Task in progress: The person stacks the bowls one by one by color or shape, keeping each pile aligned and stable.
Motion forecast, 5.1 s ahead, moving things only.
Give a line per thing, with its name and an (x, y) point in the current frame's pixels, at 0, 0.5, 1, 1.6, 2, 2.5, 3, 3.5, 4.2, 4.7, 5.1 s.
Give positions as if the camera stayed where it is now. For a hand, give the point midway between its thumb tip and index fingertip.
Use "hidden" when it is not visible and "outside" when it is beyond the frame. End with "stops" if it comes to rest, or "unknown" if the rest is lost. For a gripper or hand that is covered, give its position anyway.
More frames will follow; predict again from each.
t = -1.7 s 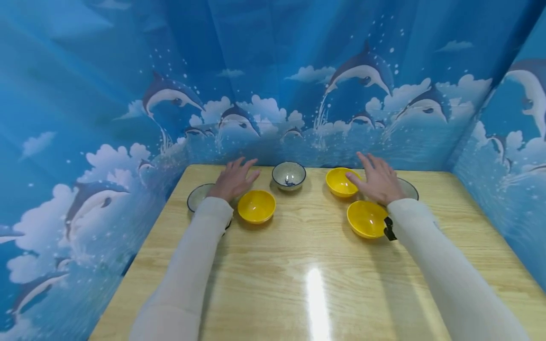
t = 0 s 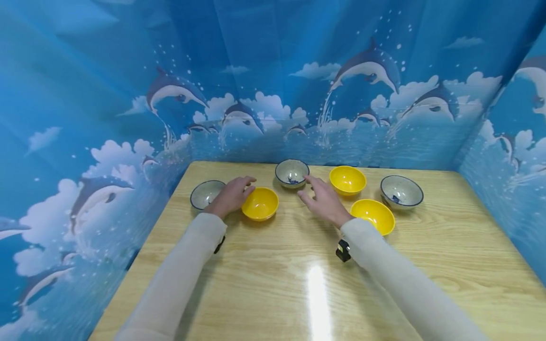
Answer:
yellow bowl: (260, 205) (260, 205) (260, 204) (261, 205) (261, 205) (265, 209) (268, 214) (268, 223) (266, 234) (266, 238) (267, 238)
left hand: (254, 184) (253, 188) (252, 189) (250, 189) (250, 190) (254, 193) (258, 199) (257, 206) (256, 216) stops
right hand: (300, 183) (289, 189) (280, 193) (275, 197) (274, 198) (279, 201) (283, 205) (283, 212) (281, 222) stops

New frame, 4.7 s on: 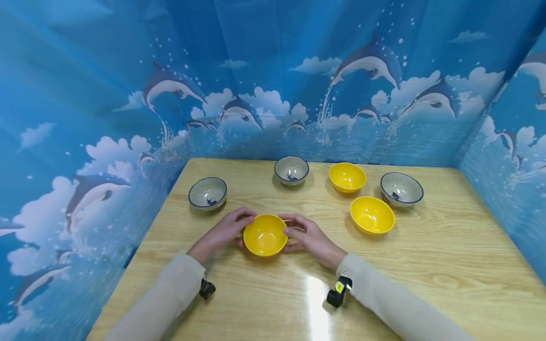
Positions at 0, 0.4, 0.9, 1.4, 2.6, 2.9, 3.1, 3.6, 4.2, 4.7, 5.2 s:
yellow bowl: (372, 216) (372, 216) (372, 216) (372, 216) (372, 216) (372, 216) (372, 216) (372, 216) (372, 215) (371, 216) (356, 218)
right hand: (280, 223) (280, 223) (286, 220) (311, 203) (367, 184) (374, 186) (377, 189) (379, 197) (383, 204) (383, 207) (370, 207)

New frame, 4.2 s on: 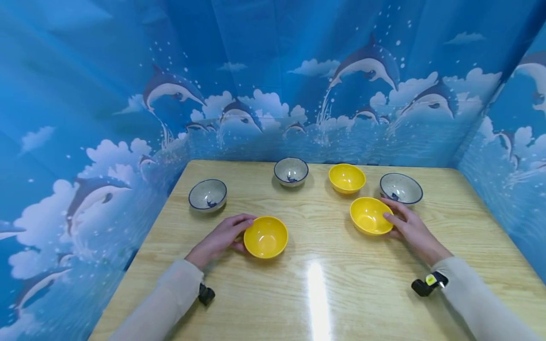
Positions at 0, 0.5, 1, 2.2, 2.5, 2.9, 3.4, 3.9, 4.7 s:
yellow bowl: (265, 238) (266, 238) (266, 238) (266, 238) (266, 238) (265, 237) (265, 238) (263, 243) (263, 254)
yellow bowl: (371, 216) (370, 217) (356, 219) (325, 216) (317, 215) (306, 214) (291, 219) (278, 223) (268, 231)
right hand: (382, 204) (382, 208) (369, 208) (339, 205) (331, 203) (320, 202) (305, 206) (291, 210) (282, 218)

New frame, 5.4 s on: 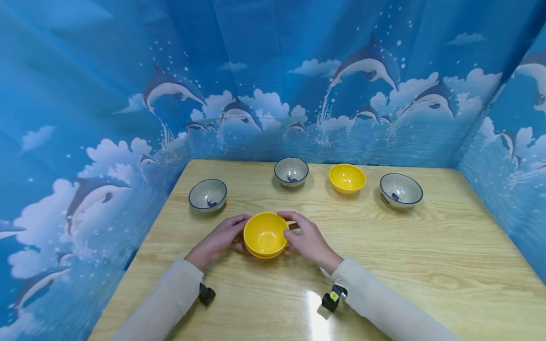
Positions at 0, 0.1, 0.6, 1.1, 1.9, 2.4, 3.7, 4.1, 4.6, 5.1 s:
right hand: (281, 223) (280, 223) (279, 223) (279, 224) (299, 213) (322, 201) (353, 185) (356, 183) (364, 180) (365, 181)

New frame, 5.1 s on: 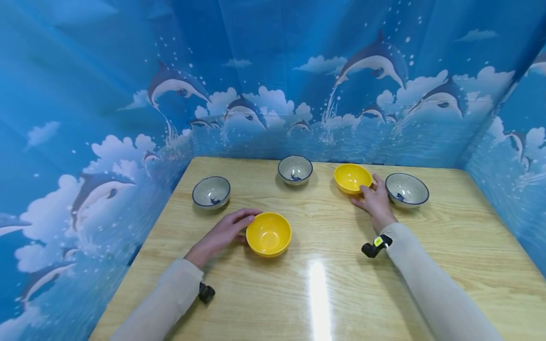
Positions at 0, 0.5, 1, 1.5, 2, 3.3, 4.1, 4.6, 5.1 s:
yellow bowl: (353, 179) (352, 179) (351, 181) (347, 183) (339, 187) (305, 198) (282, 211) (276, 217) (272, 223)
right hand: (370, 180) (368, 180) (368, 181) (365, 182) (356, 184) (320, 191) (298, 201) (291, 206) (286, 210)

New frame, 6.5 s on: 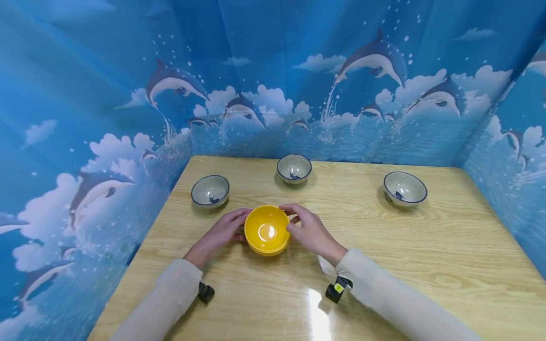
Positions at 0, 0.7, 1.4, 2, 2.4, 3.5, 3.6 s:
right hand: (283, 216) (283, 216) (283, 217) (283, 218) (283, 219) (324, 203) (333, 200)

